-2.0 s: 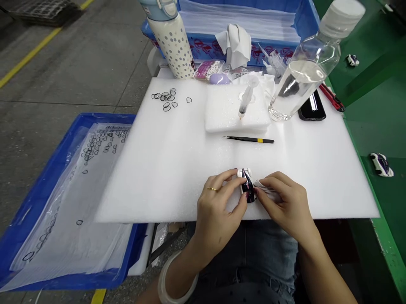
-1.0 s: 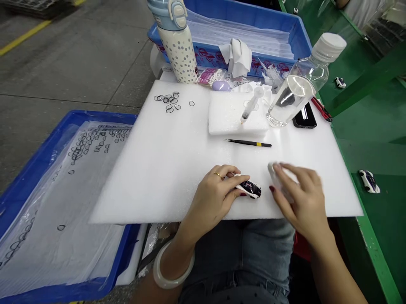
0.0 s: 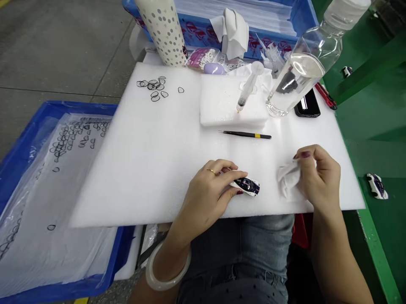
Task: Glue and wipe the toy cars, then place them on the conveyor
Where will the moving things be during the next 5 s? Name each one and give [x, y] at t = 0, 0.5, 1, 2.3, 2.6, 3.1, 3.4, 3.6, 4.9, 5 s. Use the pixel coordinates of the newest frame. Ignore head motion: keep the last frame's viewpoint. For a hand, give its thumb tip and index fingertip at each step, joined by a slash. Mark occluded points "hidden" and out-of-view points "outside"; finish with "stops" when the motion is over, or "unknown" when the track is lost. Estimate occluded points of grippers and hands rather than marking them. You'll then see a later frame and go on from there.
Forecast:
white and black toy car: [246, 186] [249, 187] [246, 187] [246, 186] [247, 186] [262, 184] [300, 175] [360, 177] outside outside
white and black toy car: [376, 187] [376, 187] [376, 187] [376, 187] [376, 187] [376, 187] [376, 187] [376, 187] [240, 194] [241, 196]
white wiping cloth: [292, 179] [306, 183] [256, 187] [259, 177] [247, 204] [314, 152] stops
clear glue syringe: [248, 88] [248, 88] [248, 88] [248, 88] [248, 88] [248, 88] [248, 88] [248, 88] [245, 102] [242, 106]
left hand: [238, 184]/[247, 174] [238, 185]/[247, 174] [236, 183]/[247, 174] [237, 183]/[247, 174] [231, 182]/[248, 174] [233, 179]/[239, 167] [240, 184]/[243, 172] [237, 185]/[242, 174] [239, 199]/[246, 176] [236, 203]/[249, 178]
right hand: [304, 150]/[298, 164] [341, 154]/[327, 167] [257, 194]/[249, 192] [263, 183]/[257, 177] [256, 206]/[249, 204] [261, 184]/[259, 160] [288, 180]/[283, 161] [348, 181]/[353, 166] [238, 119]/[242, 108] [237, 110]/[238, 113]

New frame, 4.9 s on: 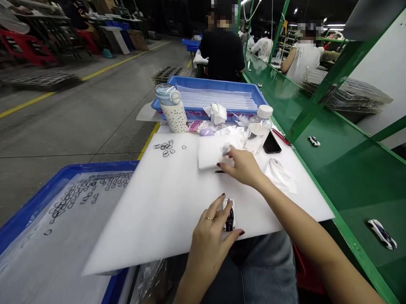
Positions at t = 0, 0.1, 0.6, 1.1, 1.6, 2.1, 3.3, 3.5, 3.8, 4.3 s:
white and black toy car: [228, 215] [228, 217] [241, 215] [240, 215] [240, 215] [239, 214] [237, 219] [238, 218] stops
white and black toy car: [314, 141] [314, 141] [314, 141] [314, 141] [314, 141] [314, 141] [314, 141] [314, 141] [332, 162] [327, 159]
clear glue syringe: [226, 151] [224, 154] [253, 185] [264, 190] [264, 193] [267, 196] [224, 145] stops
left hand: [231, 225]/[233, 202] [228, 230]/[236, 203] [240, 218]/[238, 200] [241, 217]/[237, 200] [241, 217]/[236, 200] [242, 217]/[236, 200] [237, 224]/[239, 205] stops
right hand: [223, 162]/[225, 155] [221, 156]/[222, 158] [268, 185]/[255, 192] [283, 175]/[268, 202] [283, 177]/[267, 202] [289, 179]/[268, 206] [279, 141]/[272, 137] [284, 135]/[279, 134] [330, 163]/[338, 159] [320, 164]/[325, 154]

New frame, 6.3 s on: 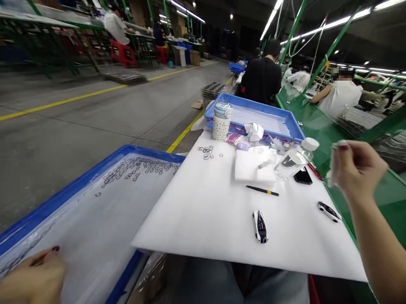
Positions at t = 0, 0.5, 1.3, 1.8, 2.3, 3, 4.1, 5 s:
white and black toy car: [260, 226] [260, 226] [260, 226] [260, 226] [260, 226] [259, 222] [258, 228] [279, 230]
white wiping cloth: [335, 165] [311, 143] [297, 153] [332, 191] [264, 226] [278, 231] [277, 231] [283, 215]
right hand: [342, 144]/[339, 147] [307, 147]/[311, 138] [302, 144]/[304, 135] [353, 152]/[339, 167] [269, 232]/[260, 227] [271, 225]/[269, 225] [270, 225]/[267, 224] [281, 227]/[281, 208]

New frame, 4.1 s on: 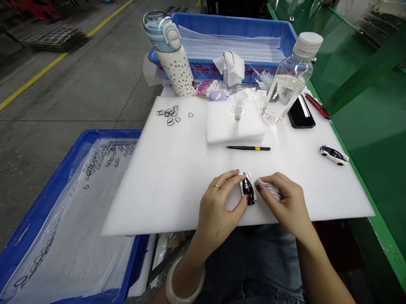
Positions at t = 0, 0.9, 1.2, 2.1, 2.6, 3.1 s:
white and black toy car: [247, 189] [271, 187] [399, 205] hidden hidden hidden
white and black toy car: [334, 155] [334, 155] [334, 155] [233, 191] [251, 200] [248, 196]
white wiping cloth: [269, 189] [277, 171] stops
clear glue syringe: [239, 111] [239, 111] [239, 111] [239, 111] [251, 159] [286, 190]
left hand: [242, 192]/[246, 177] [227, 193]/[235, 188] [232, 197]/[240, 192] [234, 203]/[232, 189] [245, 210]/[248, 188] [247, 204]/[244, 186]
right hand: [259, 185]/[256, 184] [273, 185]/[272, 164] [390, 199]/[405, 195] [241, 130]/[246, 123] [239, 161]/[235, 160] [354, 171]/[288, 202]

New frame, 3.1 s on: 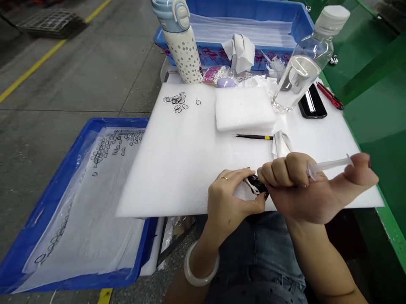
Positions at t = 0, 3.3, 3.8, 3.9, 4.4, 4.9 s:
white and black toy car: [256, 185] [250, 177] stops
white wiping cloth: [282, 145] [281, 142] [318, 158] [333, 162] [349, 118] [360, 122]
clear glue syringe: [309, 170] [255, 93] stops
right hand: [389, 145]/[306, 185] [293, 130]/[292, 136] [355, 132]/[345, 151] [379, 127]/[369, 152] [318, 95]/[329, 100] [336, 96]/[347, 102]

